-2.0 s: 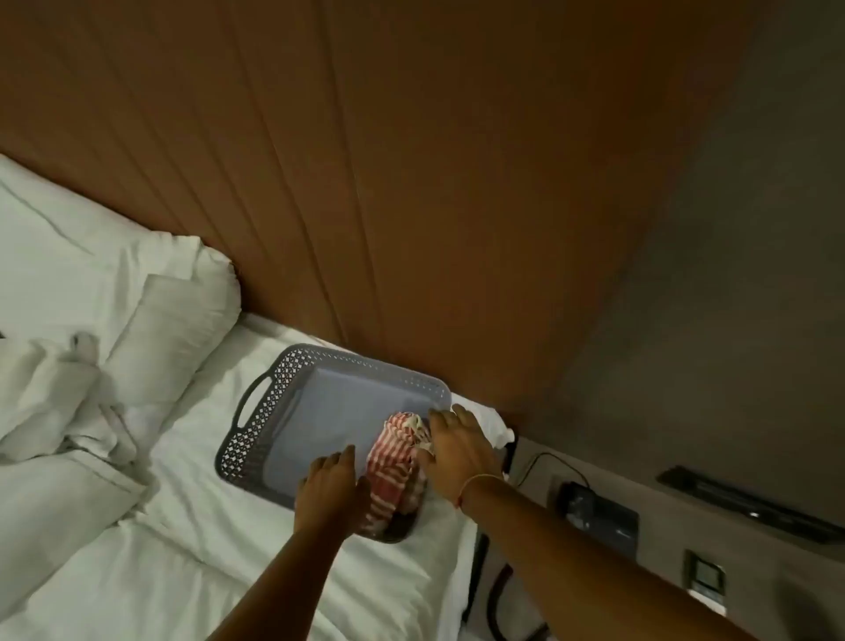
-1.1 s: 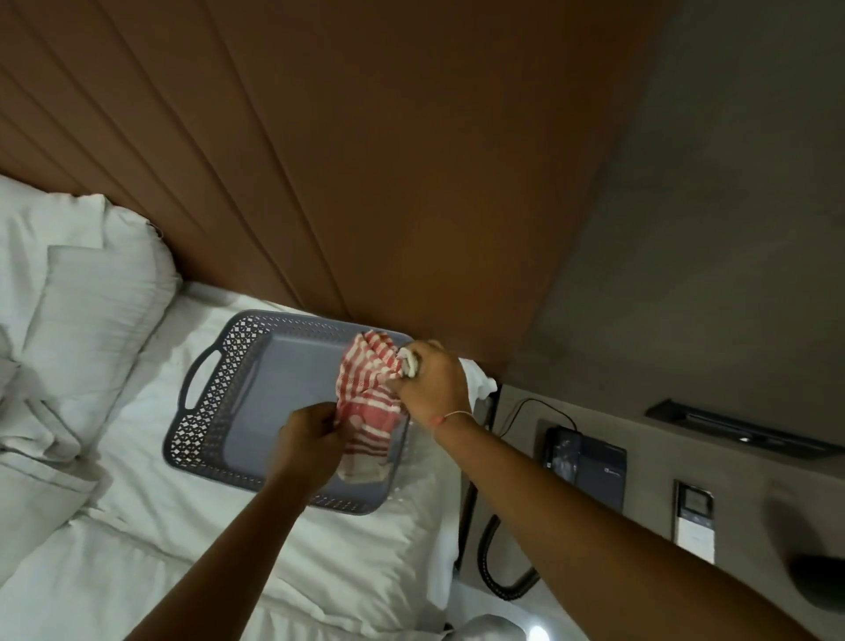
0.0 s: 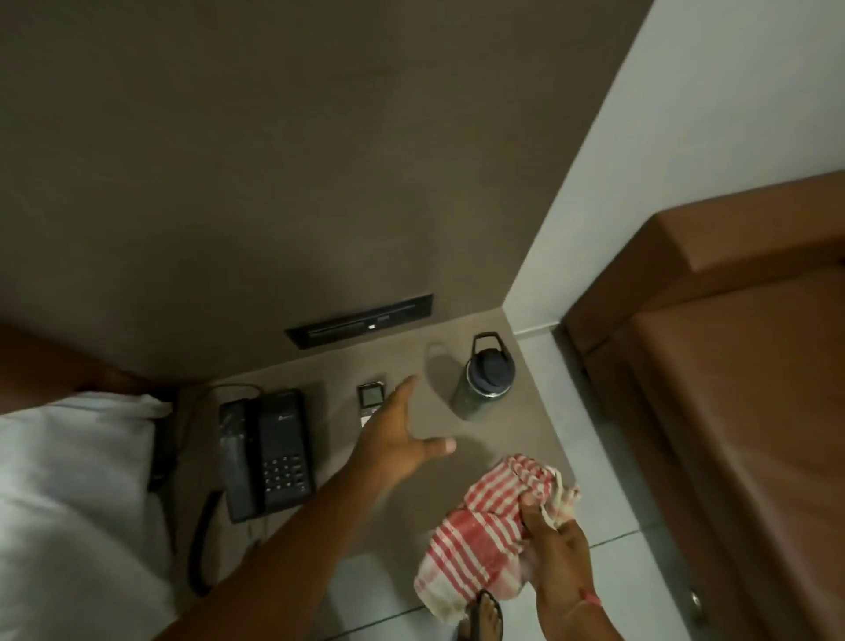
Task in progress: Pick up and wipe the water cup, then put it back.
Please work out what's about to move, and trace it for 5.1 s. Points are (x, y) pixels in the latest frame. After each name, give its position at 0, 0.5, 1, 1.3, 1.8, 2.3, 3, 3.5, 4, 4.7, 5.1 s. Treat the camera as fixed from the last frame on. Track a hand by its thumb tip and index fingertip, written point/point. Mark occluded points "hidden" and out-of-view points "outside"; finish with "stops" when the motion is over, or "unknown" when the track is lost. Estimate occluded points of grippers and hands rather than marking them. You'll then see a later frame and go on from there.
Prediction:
red and white checked rag: (486, 531) (540, 557) (734, 585) hidden outside hidden hidden hidden hidden hidden hidden
green water bottle with black lid: (483, 379) (474, 374) (442, 462) (468, 514) (410, 398) (470, 458) (300, 491) hidden hidden hidden hidden
left hand: (456, 446)/(415, 377) (518, 390)/(490, 355) (478, 401)/(448, 349) unknown
right hand: (519, 495)/(516, 500) (573, 527)/(573, 528) (787, 562)/(765, 507) unknown

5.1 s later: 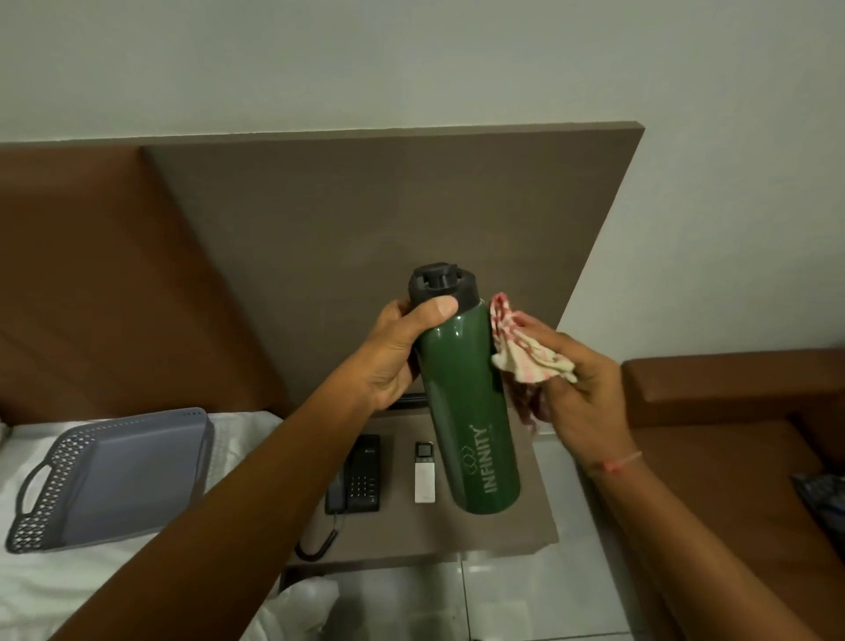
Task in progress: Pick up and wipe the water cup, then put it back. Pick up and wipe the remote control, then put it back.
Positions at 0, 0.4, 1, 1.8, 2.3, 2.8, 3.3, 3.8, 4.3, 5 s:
red and white checked rag: (523, 357) (549, 504) (528, 515) (518, 522) (494, 503) (460, 475) (406, 432) (472, 428) (406, 513) (393, 526)
green water bottle with black lid: (465, 391) (481, 393) (485, 434) (483, 448) stops
white remote control: (424, 473) (424, 473) (424, 473) (424, 473) (425, 485) (428, 503) (432, 535) (426, 490) (400, 439) (398, 433)
left hand: (458, 309)/(458, 303) (478, 335)/(473, 333) (502, 437)/(486, 414) (502, 461)/(486, 431) unknown
right hand: (527, 359)/(518, 325) (554, 493)/(539, 472) (547, 491)/(546, 494) (539, 500)/(538, 497) unknown

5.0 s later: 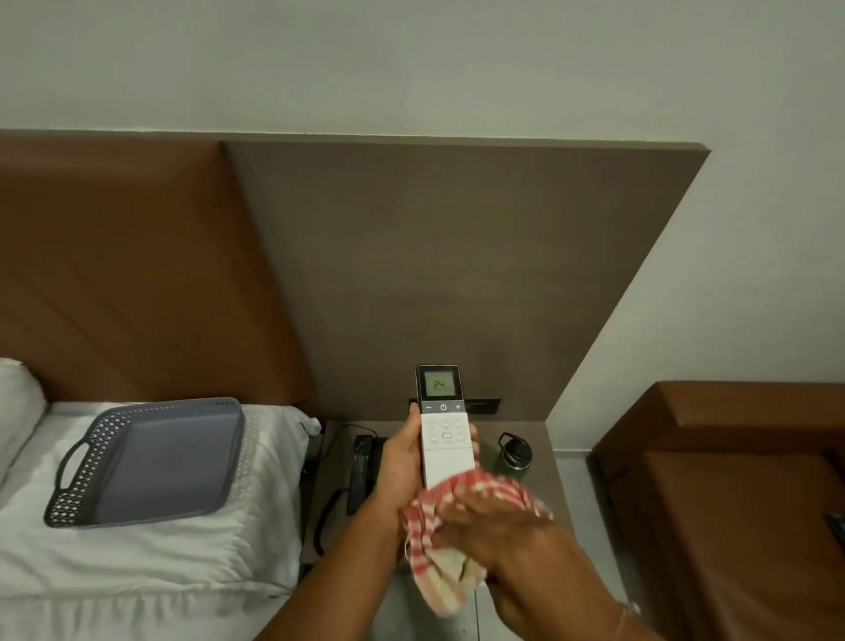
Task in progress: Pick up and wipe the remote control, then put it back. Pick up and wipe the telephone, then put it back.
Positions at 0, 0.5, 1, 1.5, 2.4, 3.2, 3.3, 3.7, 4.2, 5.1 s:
red and white checked rag: (459, 526) (445, 444) (446, 449) (495, 375) (538, 509) (502, 518) (501, 519) (486, 518) (418, 506) (372, 454)
white remote control: (446, 436) (455, 453) (446, 438) (472, 462) (455, 462) (440, 478) stops
left hand: (423, 405)/(465, 418) (440, 431)/(478, 438) (434, 421)/(475, 435) (448, 421)/(489, 438) (443, 447)/(452, 457) (432, 463)/(435, 470) (432, 464)/(433, 473) (432, 469)/(433, 472) (341, 474)/(340, 454) (353, 479)/(352, 454)
right hand: (480, 581)/(430, 528) (462, 512)/(445, 447) (463, 514)/(435, 459) (515, 396)/(491, 356) (540, 491)/(536, 482) (512, 497)/(512, 499) (511, 499)/(510, 499) (494, 499)/(494, 503) (423, 485)/(426, 489) (370, 478)/(354, 459)

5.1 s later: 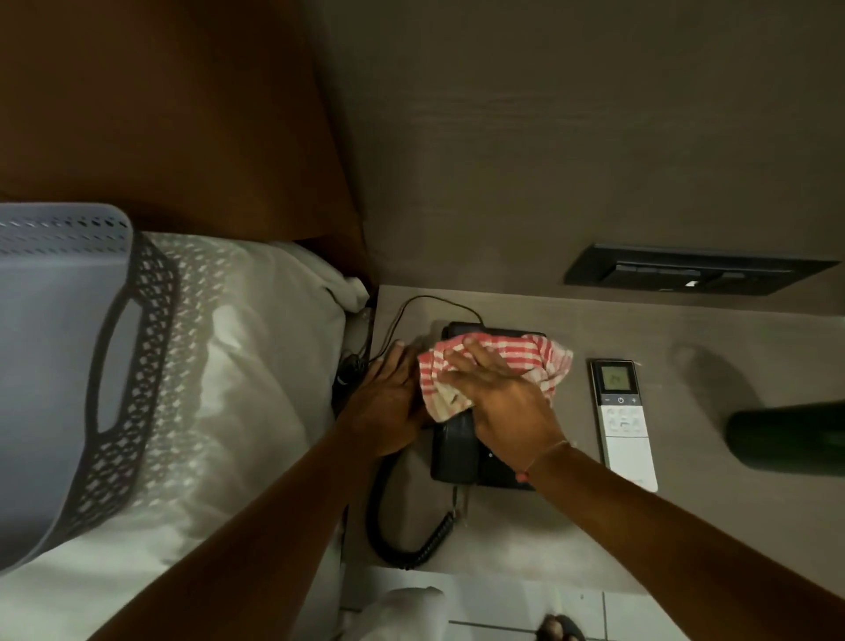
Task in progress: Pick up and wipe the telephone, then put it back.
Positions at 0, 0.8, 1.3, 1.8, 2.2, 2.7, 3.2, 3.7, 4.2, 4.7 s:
red and white checked rag: (488, 366) (502, 350) (475, 467) (486, 439) (524, 340) (491, 414) (506, 476) (487, 353) (496, 470) (538, 372)
right hand: (484, 414)/(447, 373) (487, 377)/(450, 328) (495, 472)/(458, 438) (483, 484)/(458, 440) (552, 359)/(526, 304) (480, 488)/(453, 429) (497, 510)/(468, 474) (484, 396)/(445, 368) (487, 516)/(458, 485) (530, 416)/(492, 367)

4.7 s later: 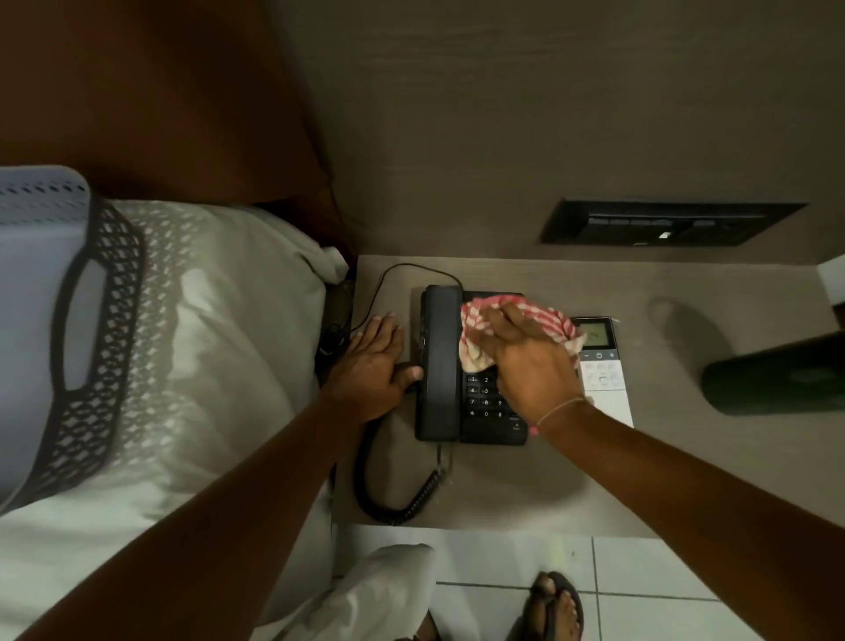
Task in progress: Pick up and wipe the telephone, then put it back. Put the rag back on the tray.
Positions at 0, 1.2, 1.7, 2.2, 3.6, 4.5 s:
red and white checked rag: (515, 328) (497, 412) (474, 357) (510, 293) (480, 443) outside
left hand: (418, 365)/(400, 318) (415, 364)/(397, 321) (416, 367)/(402, 320) (419, 364)/(401, 321) (417, 365)/(396, 323) outside
right hand: (509, 372)/(470, 326) (522, 442)/(495, 394) (466, 405)/(429, 367) (534, 327)/(509, 280) (460, 501)/(434, 472) outside

